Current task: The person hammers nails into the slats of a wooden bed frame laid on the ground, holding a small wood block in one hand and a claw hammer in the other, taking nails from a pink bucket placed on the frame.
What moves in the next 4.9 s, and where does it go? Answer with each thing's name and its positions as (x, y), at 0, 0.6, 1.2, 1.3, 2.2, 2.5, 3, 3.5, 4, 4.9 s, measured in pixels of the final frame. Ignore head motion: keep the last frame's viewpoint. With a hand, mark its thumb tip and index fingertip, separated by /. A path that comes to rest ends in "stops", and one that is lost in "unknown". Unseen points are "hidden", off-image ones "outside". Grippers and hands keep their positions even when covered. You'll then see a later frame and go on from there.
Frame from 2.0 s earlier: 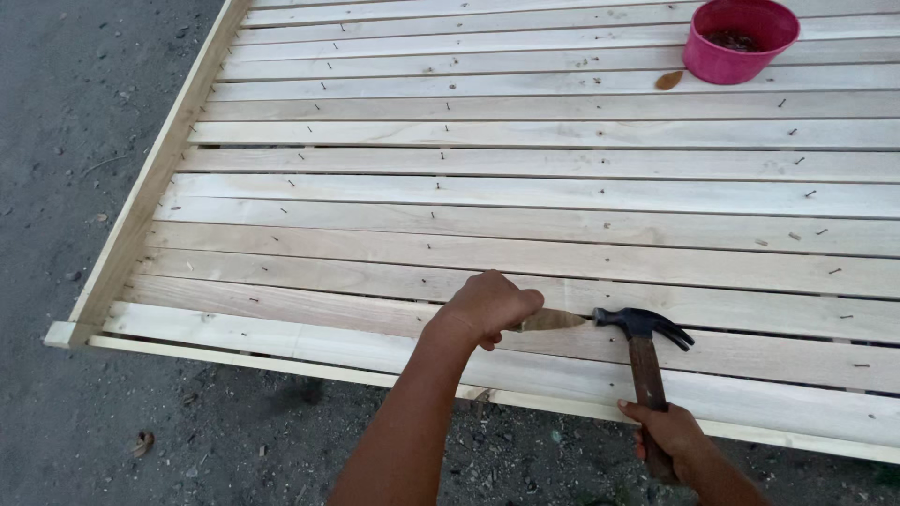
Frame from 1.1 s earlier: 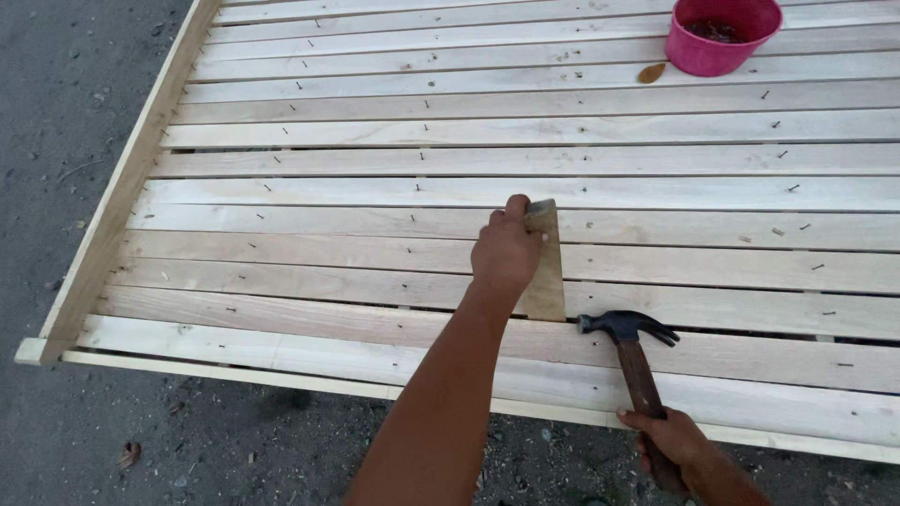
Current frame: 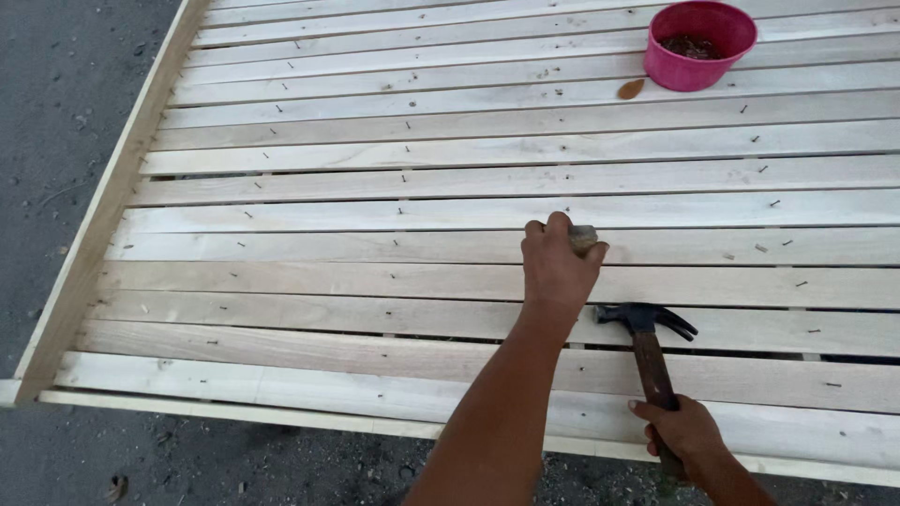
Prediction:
claw hammer with wooden handle: (652, 368) (645, 371) (645, 372) (644, 370) (644, 374) (651, 387) (651, 415) (649, 411) (649, 415) (638, 386)
small wedge-shaped wood block: (582, 243) (549, 278) (526, 280) (528, 280) (572, 305) (562, 295) (565, 333) (546, 339) (523, 347) (557, 342)
left hand: (605, 251)/(570, 229) (572, 232)/(541, 202) (540, 225)/(503, 204) (546, 229)/(510, 206) (587, 313)/(585, 276) (577, 293)/(571, 250) (582, 331)/(579, 282) (554, 339)/(553, 291) (523, 354)/(525, 316) (577, 358)/(547, 298)
right hand: (631, 403)/(647, 417) (628, 405)/(651, 414) (626, 405)/(647, 407) (625, 403)/(646, 406) (618, 397)/(634, 409) (624, 410)/(641, 423) (624, 437)/(638, 451) (624, 432)/(633, 447) (624, 441)/(629, 445) (604, 433)/(637, 419)

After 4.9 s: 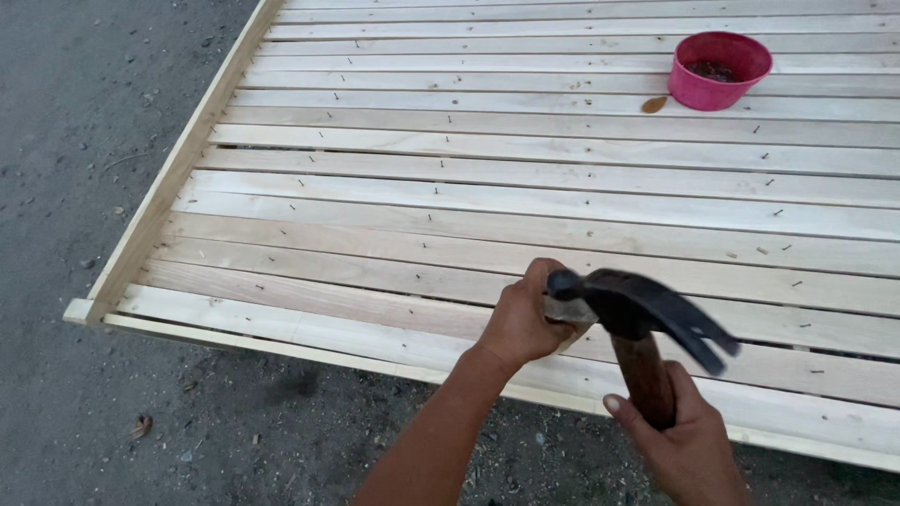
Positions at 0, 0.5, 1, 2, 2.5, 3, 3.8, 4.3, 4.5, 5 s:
claw hammer with wooden handle: (637, 357) (647, 370) (635, 376) (676, 356) (659, 391) (645, 396) (682, 393) (659, 371) (635, 389) (635, 395)
small wedge-shaped wood block: (568, 313) (567, 320) (551, 329) (571, 324) (576, 322) (576, 321) (572, 320) (577, 321) (574, 323) (548, 251)
left hand: (584, 328)/(563, 274) (586, 341)/(554, 253) (580, 349)/(546, 257) (566, 339)/(576, 310) (563, 338)/(572, 313) (563, 341)/(571, 310) (564, 339)/(571, 310) (566, 340)/(573, 312) (567, 344)/(574, 310) (548, 282)/(567, 244)
right hand: (603, 394)/(634, 388) (622, 413)/(652, 400) (623, 428)/(648, 416) (641, 398)/(656, 393) (637, 430)/(643, 440) (638, 451)/(654, 442) (633, 422)/(644, 433) (626, 420)/(641, 414) (624, 447)/(641, 445) (626, 451)/(643, 441)

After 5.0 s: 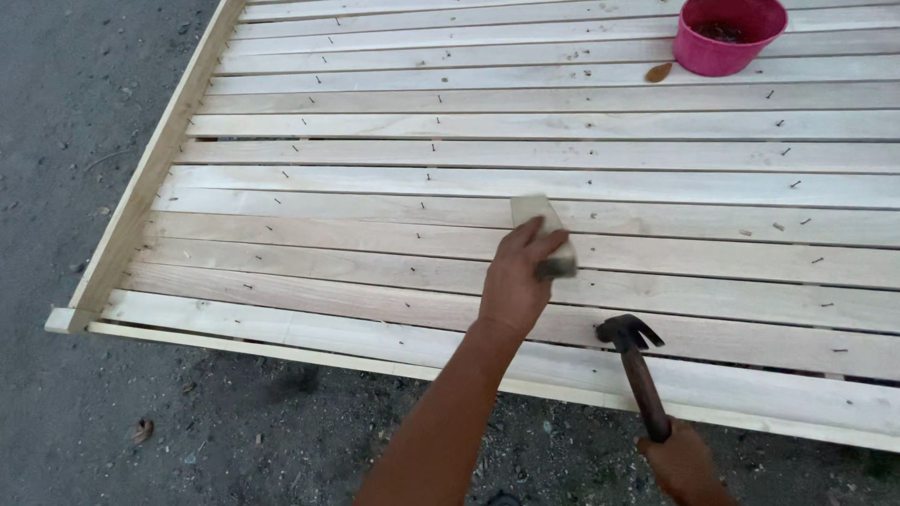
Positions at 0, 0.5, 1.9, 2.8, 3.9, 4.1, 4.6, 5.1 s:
claw hammer with wooden handle: (641, 379) (639, 387) (638, 385) (650, 356) (650, 375) (645, 380) (635, 328) (633, 334)
small wedge-shaped wood block: (546, 236) (513, 278) stops
left hand: (547, 269)/(566, 228) (548, 370)/(549, 325) (550, 373)/(547, 334) (549, 373)/(548, 334) (551, 369)/(553, 339) (554, 370)/(557, 342) (558, 376)/(558, 344) (560, 390)/(559, 348)
right hand: (633, 438)/(651, 426) (632, 445)/(648, 437) (635, 436)/(649, 425) (644, 412)/(656, 411) (638, 429)/(656, 414) (644, 437)/(662, 427) (635, 392)/(655, 387) (617, 391)/(633, 395)

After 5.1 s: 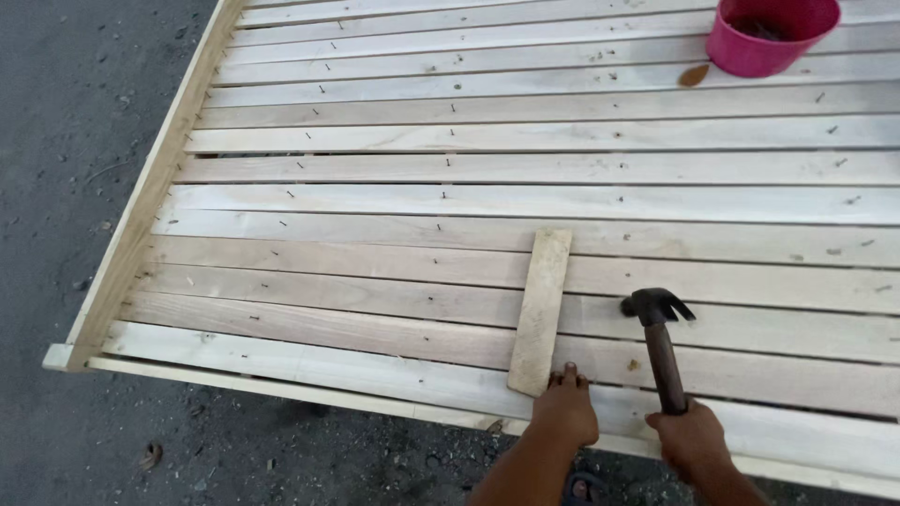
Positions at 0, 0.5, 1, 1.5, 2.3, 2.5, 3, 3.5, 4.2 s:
claw hammer with wooden handle: (661, 354) (647, 325) (634, 310) (584, 288) (539, 290) (524, 306) (512, 355) (516, 367) (508, 366)
small wedge-shaped wood block: (540, 311) (543, 295) (542, 285) (473, 222) (371, 246) (365, 271) (339, 344) (314, 373) (270, 364)
left hand: (585, 417)/(581, 369) (545, 359)/(522, 310) (551, 367)/(531, 305) (502, 317)/(494, 262) (416, 320)/(406, 270) (409, 340)/(401, 287) (397, 413)/(385, 352) (369, 413)/(386, 364) (371, 347)/(380, 352)
right hand: (646, 416)/(662, 419) (652, 385)/(665, 380) (624, 367)/(639, 372) (556, 329)/(567, 340) (517, 339)/(530, 345) (507, 355)/(520, 359) (494, 412)/(508, 420) (491, 420)/(505, 431) (487, 418)/(501, 428)

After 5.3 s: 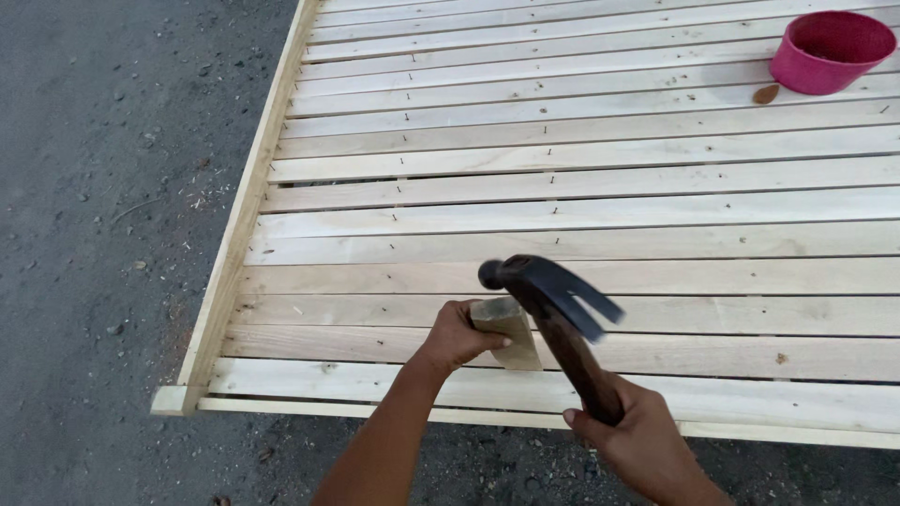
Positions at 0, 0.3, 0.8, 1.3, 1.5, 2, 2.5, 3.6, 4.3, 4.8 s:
claw hammer with wooden handle: (571, 349) (572, 360) (580, 351) (597, 367) (617, 357) (602, 358) (601, 356) (652, 329) (623, 413) (615, 418)
small wedge-shaped wood block: (509, 332) (511, 337) (513, 336) (530, 339) (533, 333) (533, 335) (534, 336) (530, 324) stops
left hand: (507, 343)/(503, 323) (514, 345)/(512, 322) (520, 345)/(514, 322) (542, 350)/(538, 326) (538, 348)/(534, 322) (540, 347)/(536, 324) (542, 344)/(539, 321) (543, 332)/(526, 299) stops
right hand: (565, 414)/(575, 399) (575, 428)/(587, 412) (591, 417)/(603, 397) (599, 431)/(611, 421) (618, 431)/(631, 425) (608, 429)/(621, 405) (613, 427)/(625, 405) (637, 407)/(659, 407) (624, 466)/(645, 458) (625, 470)/(639, 452)

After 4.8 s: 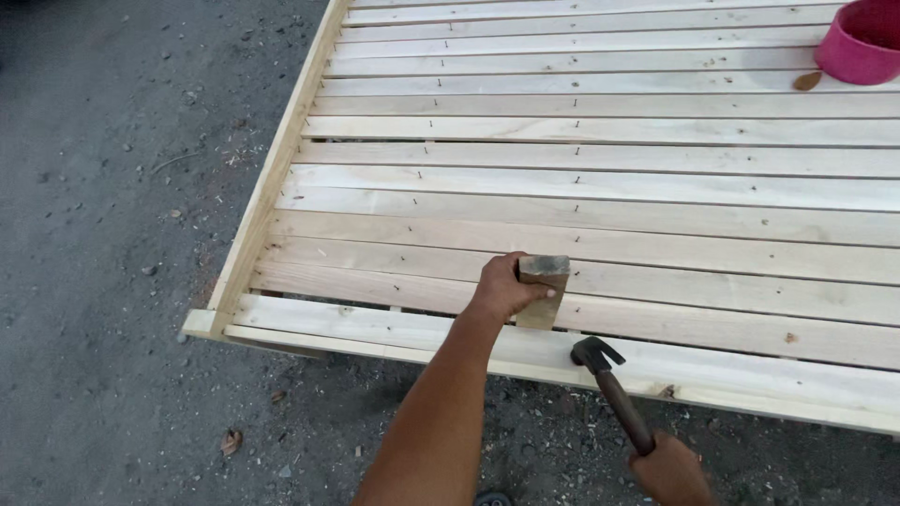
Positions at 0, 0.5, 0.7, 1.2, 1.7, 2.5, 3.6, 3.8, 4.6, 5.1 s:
claw hammer with wooden handle: (616, 395) (622, 390) (624, 397) (643, 373) (639, 374) (630, 394) (625, 294) (618, 296) (605, 300) (604, 305)
small wedge-shaped wood block: (543, 291) (544, 290) (544, 291) (541, 289) (541, 290) (532, 252) (531, 260) (535, 261) (537, 267) (533, 269)
left hand: (555, 296)/(538, 264) (557, 296)/(541, 264) (558, 297)/(541, 264) (554, 295)/(540, 265) (554, 293)/(542, 262) (528, 269)/(525, 235) (536, 274)/(532, 244) (536, 274)/(524, 233) (548, 276)/(536, 240) (544, 276)/(532, 241)
right hand: (621, 443)/(637, 429) (638, 447)/(649, 430) (637, 457)/(655, 438) (629, 422)/(647, 420) (632, 423)/(649, 419) (628, 456)/(649, 460) (593, 362)/(611, 372) (594, 358)/(614, 369) (604, 366)/(622, 364) (600, 368)/(616, 354)

